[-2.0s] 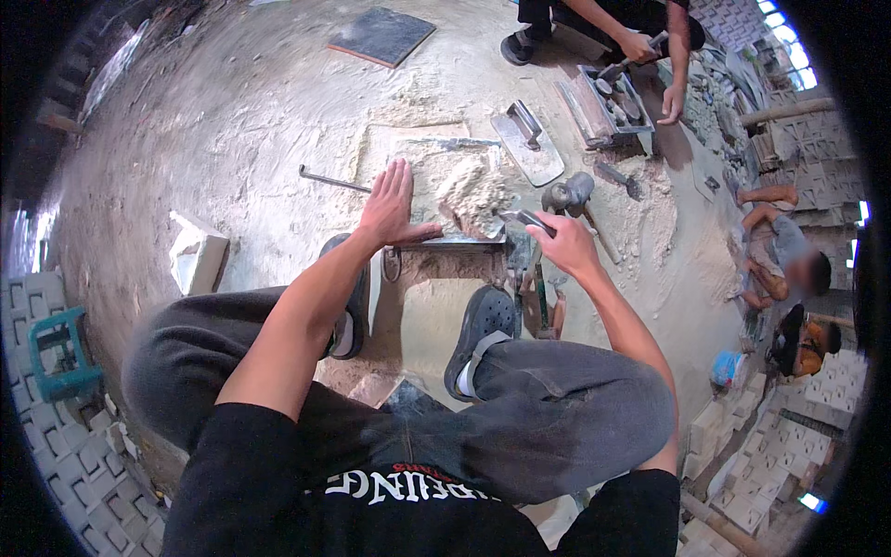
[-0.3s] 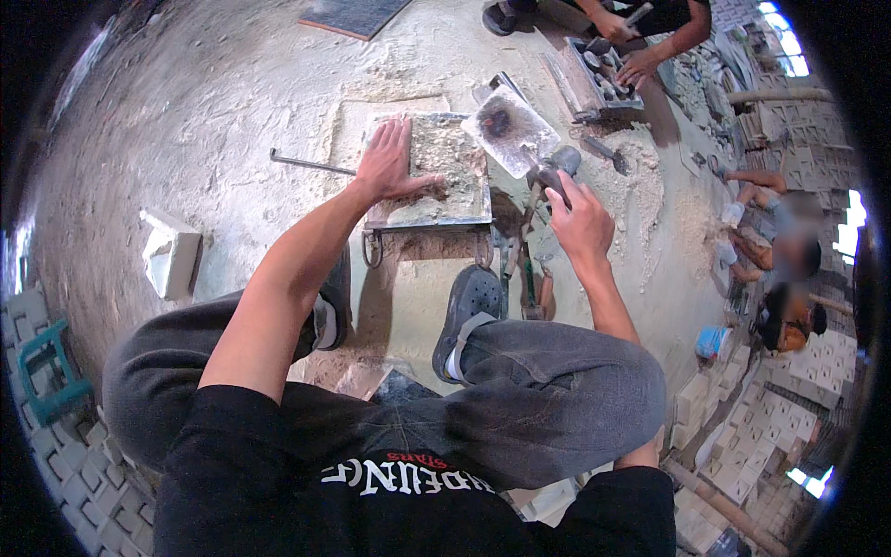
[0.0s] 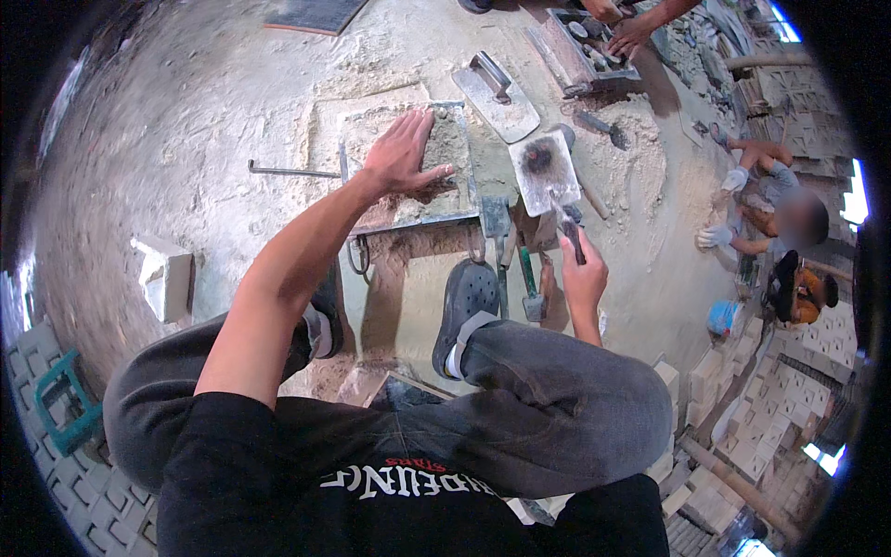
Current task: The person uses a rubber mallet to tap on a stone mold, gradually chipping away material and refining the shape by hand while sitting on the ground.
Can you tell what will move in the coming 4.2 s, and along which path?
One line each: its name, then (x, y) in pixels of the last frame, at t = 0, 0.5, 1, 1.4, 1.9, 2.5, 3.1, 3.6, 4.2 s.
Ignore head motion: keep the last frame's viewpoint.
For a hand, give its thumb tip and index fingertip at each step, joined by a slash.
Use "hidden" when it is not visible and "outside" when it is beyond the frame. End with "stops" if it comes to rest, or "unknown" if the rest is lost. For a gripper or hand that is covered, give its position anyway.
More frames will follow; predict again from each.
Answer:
rubber mallet with wooden handle: (530, 168) (530, 168) (530, 168) (534, 155) (474, 128) (431, 160) (489, 165) (445, 181) (427, 207)
flat metal scoop with dark handle: (546, 175) (582, 255) (593, 267) stops
left hand: (452, 171)/(426, 110) (445, 120)/(438, 88) (432, 175)/(424, 118) (455, 202)/(421, 140) (442, 216)/(407, 145) (439, 209)/(389, 146) (463, 220)/(421, 159) (432, 231)/(391, 161) (438, 224)/(378, 158)
right hand: (565, 239)/(577, 228) (569, 293)/(569, 295) (524, 220)/(536, 218) (520, 198)/(529, 203) (512, 182)/(524, 171) (481, 206)/(493, 192) (510, 214)/(524, 202) (476, 225)/(483, 205) (479, 238)/(484, 215)

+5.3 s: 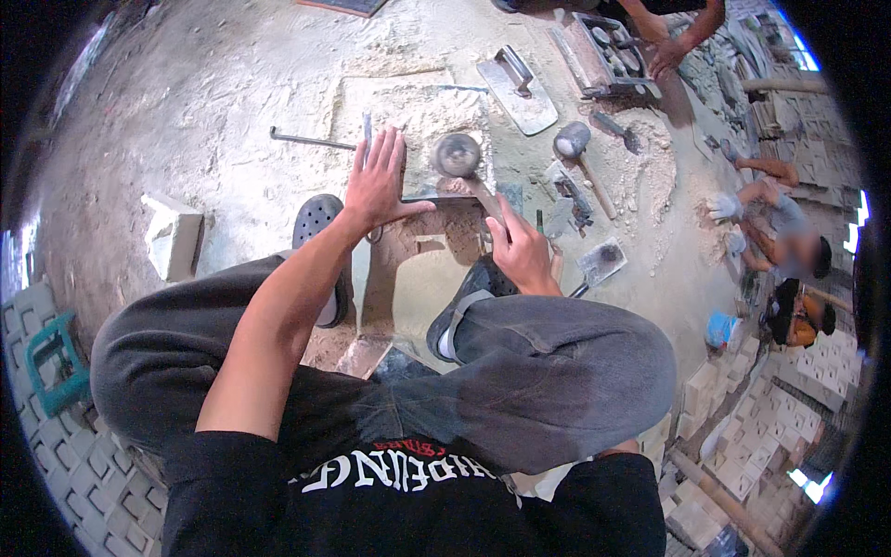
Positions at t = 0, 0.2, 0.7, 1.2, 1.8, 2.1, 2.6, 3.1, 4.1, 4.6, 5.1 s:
rubber mallet with wooden handle: (459, 159) (468, 142) (477, 164) (489, 137) (467, 125) (467, 120) (506, 106) (478, 109) (465, 78) (480, 72) (487, 76)
right hand: (489, 219)/(498, 195) (498, 206)/(507, 186) (505, 224)/(513, 200) (506, 204)/(515, 181) (491, 188)/(502, 164) (489, 185)/(502, 169) (513, 155)/(527, 151) (497, 169)/(509, 158) (490, 141)/(502, 122) (501, 128)/(514, 114) (508, 129)/(521, 114)

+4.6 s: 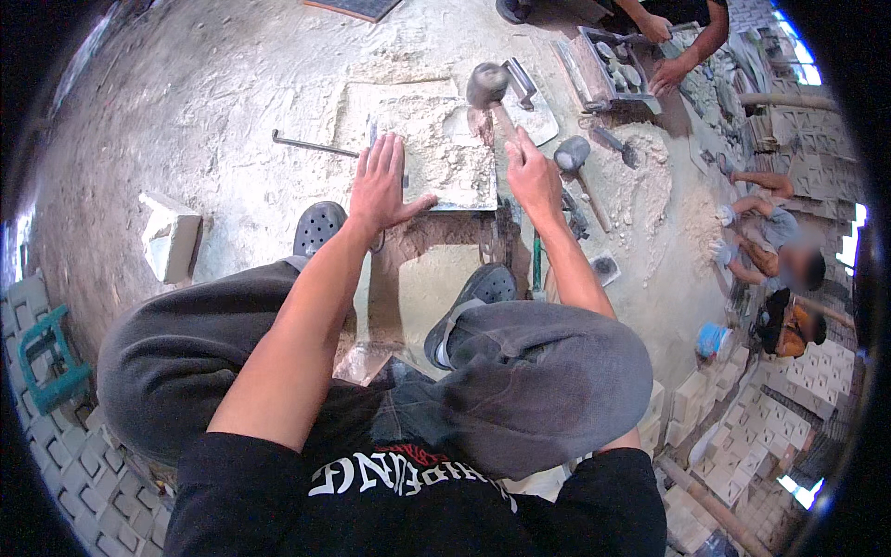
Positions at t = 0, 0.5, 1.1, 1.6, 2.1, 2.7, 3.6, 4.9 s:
rubber mallet with wooden handle: (490, 89) (496, 93) (490, 130) (487, 170) (558, 195) (524, 179) (504, 194) (502, 181)
right hand: (508, 147)/(521, 132) (515, 147)/(527, 133) (509, 196)/(518, 176) (509, 233)/(519, 213) (548, 252)/(553, 240) (522, 241)/(534, 228) (524, 250)/(538, 233) (516, 242)/(527, 216)

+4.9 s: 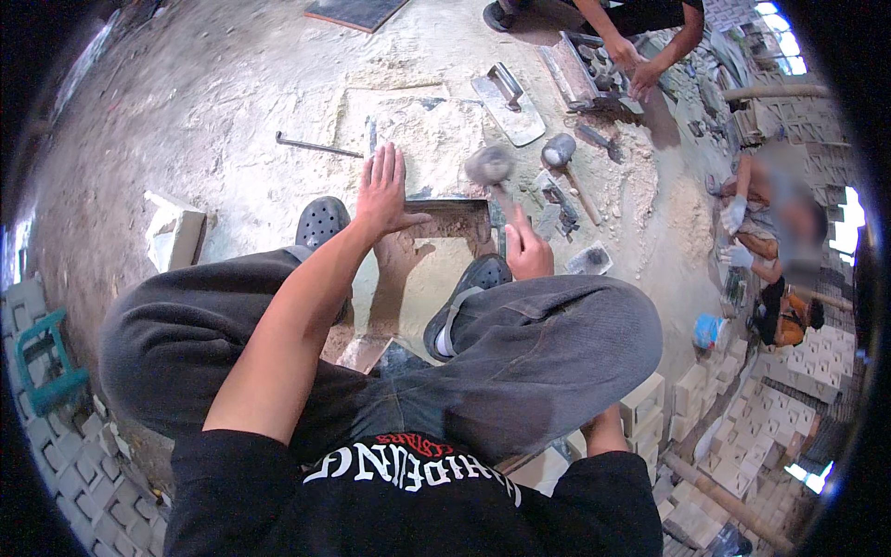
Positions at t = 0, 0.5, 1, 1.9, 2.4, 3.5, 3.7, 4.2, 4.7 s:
rubber mallet with wooden handle: (491, 170) (471, 171) (468, 121) (406, 143) (434, 102) (390, 104) (400, 90) (386, 102) (390, 94)
left hand: (427, 219)/(395, 150) (418, 218)/(374, 162) (417, 219)/(372, 173) (420, 216)/(369, 164) stops
right hand: (508, 227)/(517, 202) (491, 226)/(495, 202) (488, 183)/(496, 156) (454, 174)/(453, 149) (461, 159)/(465, 127) (427, 162)/(426, 130) (442, 143)/(440, 113) (433, 143)/(425, 116) (430, 127)/(429, 102)

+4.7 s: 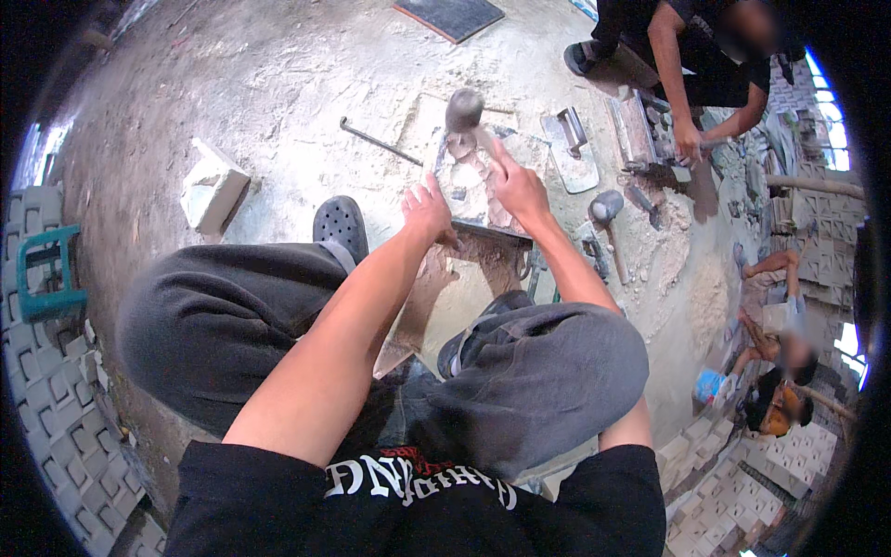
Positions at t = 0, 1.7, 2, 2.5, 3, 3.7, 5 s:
rubber mallet with wooden handle: (465, 114) (485, 132) (520, 112) (505, 138) (527, 106) (547, 110) (565, 143)
left hand: (458, 247)/(423, 173) (460, 250)/(419, 173) (463, 249)/(423, 172) (462, 247)/(422, 169) (489, 212)/(440, 158) (495, 230)/(477, 160) (485, 228)/(447, 174)
right hand: (496, 157)/(500, 132) (516, 176)/(520, 146) (533, 172)/(542, 144) (522, 195)/(527, 173) (538, 170)/(547, 142) (557, 167)/(564, 141) (567, 196)/(577, 171)

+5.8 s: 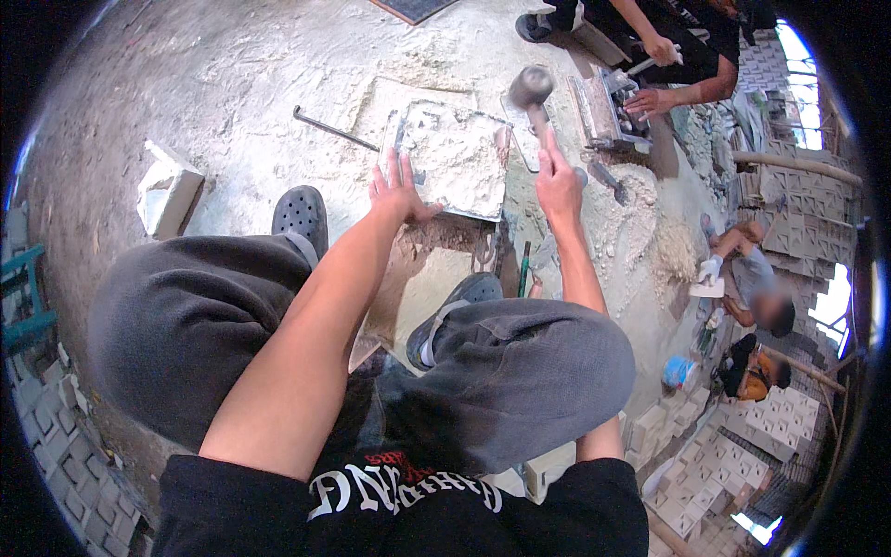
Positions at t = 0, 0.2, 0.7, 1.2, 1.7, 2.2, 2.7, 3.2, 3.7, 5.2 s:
rubber mallet with wooden handle: (530, 92) (545, 108) (515, 129) (581, 117) (528, 126) (559, 107) (497, 142) (507, 110) (503, 154) (519, 96)
right hand: (541, 152)/(551, 127) (540, 160)/(554, 135) (530, 197)/(539, 169) (542, 184)/(558, 160) (542, 187)/(549, 164) (539, 183)/(555, 154) (513, 198)/(520, 176) (517, 185)/(528, 153) (516, 213)/(522, 187) (523, 166)/(539, 139)

